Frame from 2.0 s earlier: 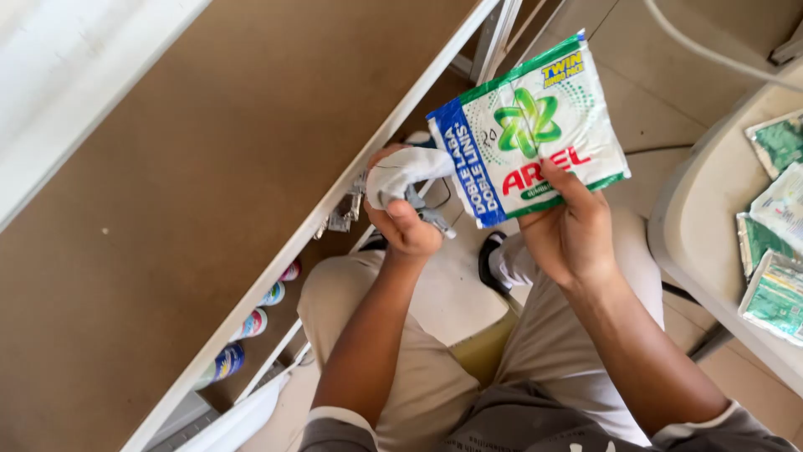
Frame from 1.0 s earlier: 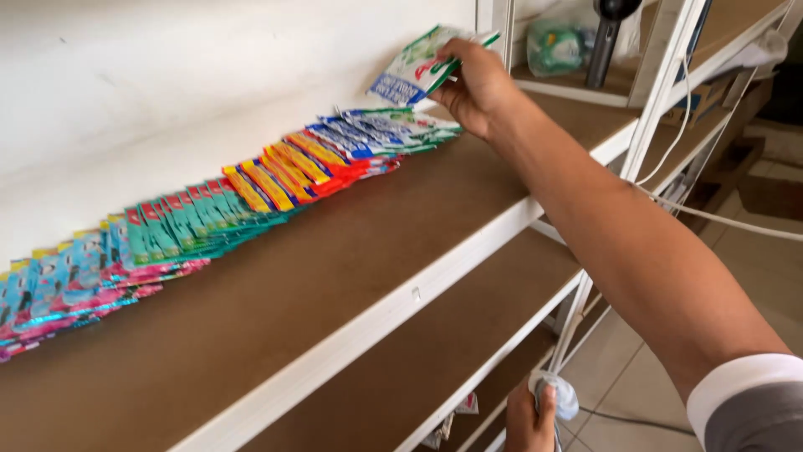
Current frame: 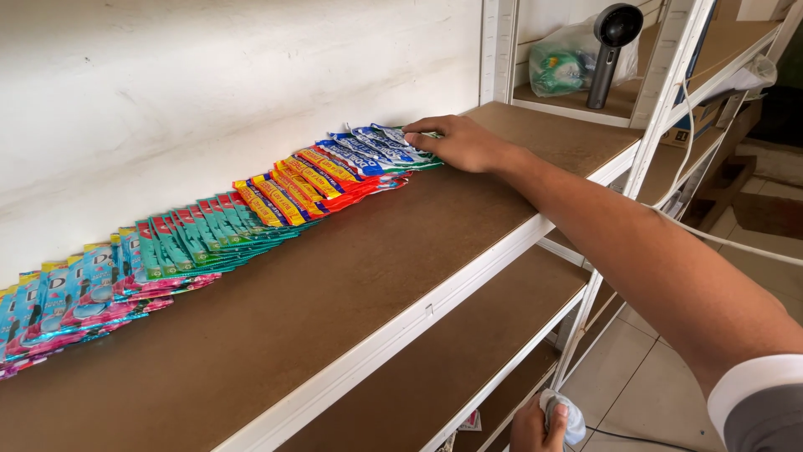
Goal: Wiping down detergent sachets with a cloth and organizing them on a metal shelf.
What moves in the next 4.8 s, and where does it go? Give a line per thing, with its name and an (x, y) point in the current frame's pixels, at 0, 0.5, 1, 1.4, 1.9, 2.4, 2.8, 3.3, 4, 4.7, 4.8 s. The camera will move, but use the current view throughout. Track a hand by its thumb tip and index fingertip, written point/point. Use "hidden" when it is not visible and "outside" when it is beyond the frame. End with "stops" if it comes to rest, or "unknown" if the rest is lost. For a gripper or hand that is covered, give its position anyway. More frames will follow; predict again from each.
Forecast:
Ariel twin-pack detergent sachet: (404, 138) (399, 142) (419, 137) (436, 144) hidden hidden hidden hidden hidden hidden hidden
white and blue striped cloth: (566, 417) (570, 420) (571, 426) (572, 425) (564, 403) (566, 413) (545, 424) (558, 420) (591, 413) (555, 352) (561, 352)
Ariel single detergent sachet: hidden hidden hidden hidden outside outside outside outside outside (588, 393) (591, 394)
left hand: (561, 411)/(565, 412) (568, 412)/(570, 422) (571, 416)/(571, 430) (572, 418)/(572, 421) (575, 422)/(570, 414) (573, 418)/(567, 413) (551, 426)/(546, 420) (565, 424)/(559, 420) (603, 420)/(590, 417) (584, 379)/(553, 337) (595, 383)/(575, 343)
right hand: (409, 138)/(409, 134) (411, 134)/(397, 135) (454, 155)/(438, 143) (465, 160)/(453, 136) (719, 446)/(713, 421) outside outside outside outside (576, 376)/(553, 376) (569, 375)/(546, 374)

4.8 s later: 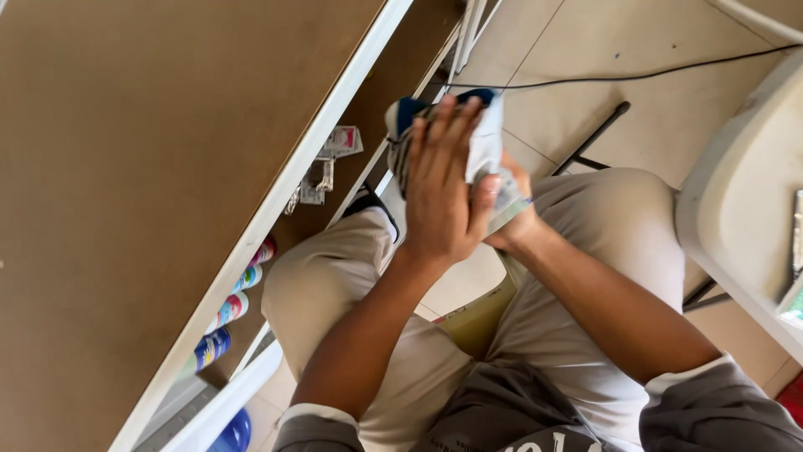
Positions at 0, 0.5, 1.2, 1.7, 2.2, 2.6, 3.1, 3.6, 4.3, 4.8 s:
white and blue striped cloth: (454, 132) (464, 127) (449, 145) (450, 134) (505, 142) (501, 153) (488, 155) (509, 163) (498, 167) (498, 174)
Ariel single detergent sachet: (493, 188) (510, 187) (489, 200) (485, 192) (524, 130) (508, 130) (508, 148) (496, 150) (501, 146) (519, 145)
left hand: (498, 177)/(481, 111) (494, 177)/(484, 112) (476, 163)/(464, 129) (485, 167)/(481, 102) (525, 195)/(540, 138) (526, 194)/(553, 176) (509, 181)/(539, 169) (522, 180)/(538, 159) (519, 182)/(529, 172) (524, 191)/(535, 181)
right hand: (485, 147)/(456, 148) (512, 148)/(471, 115) (490, 155)/(470, 175) (482, 149)/(452, 146) (527, 130)/(485, 116) (518, 106)/(467, 67) (505, 111)/(455, 84) (496, 122)/(456, 97) (526, 110)/(467, 78) (563, 99)/(495, 71)

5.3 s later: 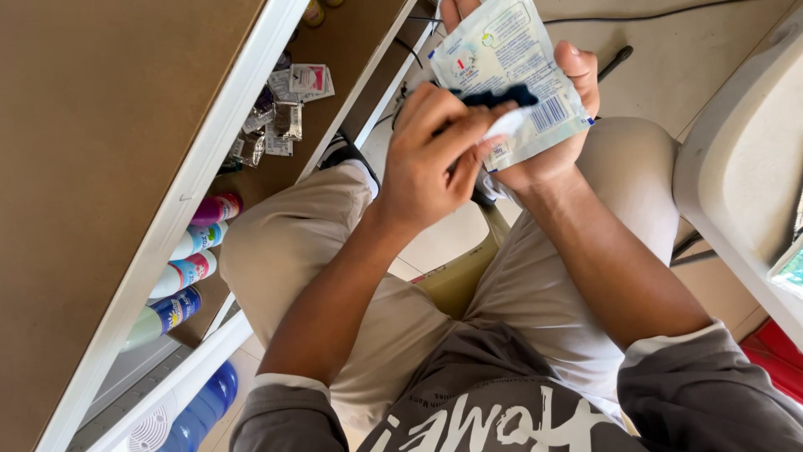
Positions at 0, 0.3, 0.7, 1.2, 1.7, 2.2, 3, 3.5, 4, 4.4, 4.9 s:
white and blue striped cloth: (483, 113) (448, 71) (447, 75) (454, 57) (468, 83) (482, 92) (473, 74) (434, 68) (422, 131) (390, 119) (389, 94)
Ariel single detergent sachet: (508, 83) (506, 101) (494, 115) (501, 129) (510, 132) (516, 133) (520, 137) (476, 153) (478, 116) (450, 77) (506, 62)
left hand: (496, 132)/(493, 128) (459, 84)/(458, 67) (509, 129)/(508, 41) (501, 118)/(505, 23) (497, 144)/(530, 71) (514, 150)/(554, 100) (535, 122)/(558, 46) (477, 68)/(469, 54) (455, 83)/(454, 94) (420, 77)/(426, 58) (387, 74)/(389, 52)
right hand: (569, 55)/(496, 24) (546, 84)/(468, 28) (497, 92)/(497, 34) (553, 60)/(453, 50) (562, 43)/(460, 28) (475, 44)/(401, 28) (545, 67)/(467, 44) (531, 76)/(421, 97) (490, 78)/(449, 31) (516, 73)/outside (535, 59)/(489, 13)

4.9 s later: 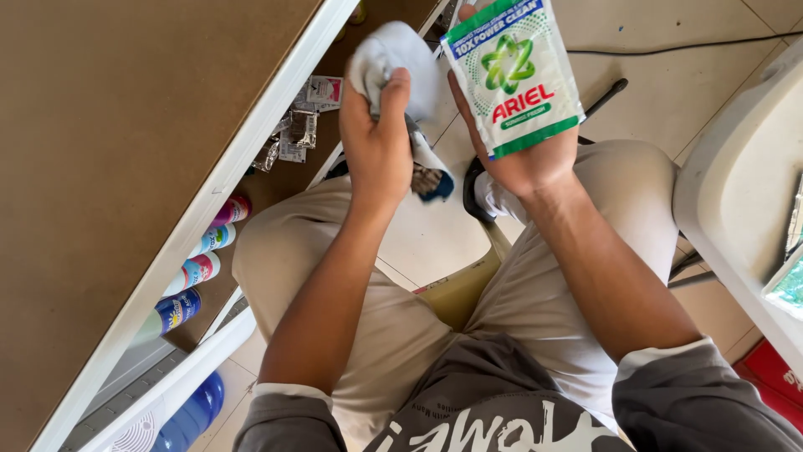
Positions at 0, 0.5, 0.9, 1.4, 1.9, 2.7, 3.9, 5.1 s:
white and blue striped cloth: (401, 100) (470, 100) (464, 80) (452, 77) (463, 102) (442, 122) (465, 112) (472, 134)
Ariel single detergent sachet: (512, 75) (486, 81) (505, 95) (501, 98) (488, 104) (474, 124) (482, 115) (479, 112)
left hand: (400, 81)/(402, 61) (518, 141)/(525, 72) (492, 115)/(486, 52) (483, 107)/(474, 65) (483, 101)/(492, 70) (462, 51)/(453, 39) (481, 95)/(474, 48) (483, 101)/(478, 75)
right hand: (540, 73)/(497, 29) (541, 72)/(483, 49) (540, 75)/(477, 47) (553, 76)/(486, 28) (525, 88)/(471, 74) (476, 106)/(446, 56) (489, 91)/(444, 85) (491, 102)/(448, 94)

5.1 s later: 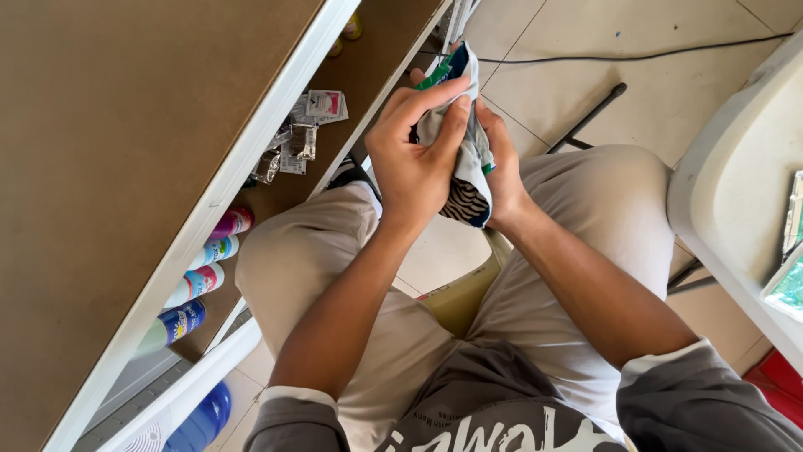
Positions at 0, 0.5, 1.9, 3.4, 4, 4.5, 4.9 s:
white and blue striped cloth: (460, 141) (461, 128) (501, 157) (452, 111) (447, 109) (485, 129) (499, 135)
Ariel single detergent sachet: (469, 119) (463, 122) (477, 103) (488, 136) (478, 133) (500, 94) (461, 103)
left hand: (470, 108)/(464, 84) (470, 112)/(480, 95) (508, 155)/(522, 140) (479, 111)/(452, 29) (464, 102)/(441, 26) (515, 162)/(503, 73) (533, 171)/(535, 81)
right hand: (480, 109)/(439, 103) (481, 108)/(448, 85) (516, 81)/(449, 65) (532, 105)/(446, 103) (524, 107)/(434, 106) (585, 68)/(455, 39) (531, 88)/(453, 78)

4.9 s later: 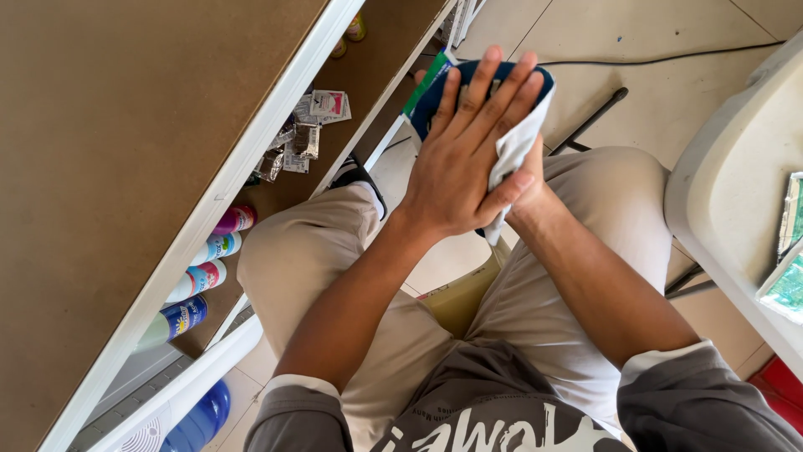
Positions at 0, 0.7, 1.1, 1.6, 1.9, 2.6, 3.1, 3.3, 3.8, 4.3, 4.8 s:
white and blue striped cloth: (496, 132) (487, 129) (480, 118) (422, 86) (430, 137) (410, 140) (399, 99) (440, 101) (431, 103) (482, 133) (475, 123)
Ariel single detergent sachet: (458, 100) (487, 109) (479, 126) (469, 145) (487, 101) (437, 100) (474, 106) (492, 112) (488, 120) (457, 102) (450, 107)
left hand: (529, 166)/(531, 78) (517, 166)/(512, 82) (520, 136)/(512, 55) (423, 50)/(433, 59) (419, 87)/(437, 107) (405, 81)/(417, 71) (425, 91)/(384, 32) (475, 110)/(452, 43) (460, 117)/(437, 46) (521, 175)/(533, 100) (520, 159)/(526, 85)
right hand: (527, 85)/(450, 76) (523, 83)/(457, 59) (509, 97)/(451, 86) (492, 140)/(434, 124) (529, 107)/(484, 85) (438, 172)/(435, 77) (483, 146)/(455, 104) (486, 144)/(458, 117) (519, 114)/(455, 81) (569, 86)/(461, 56) (546, 103)/(476, 76)

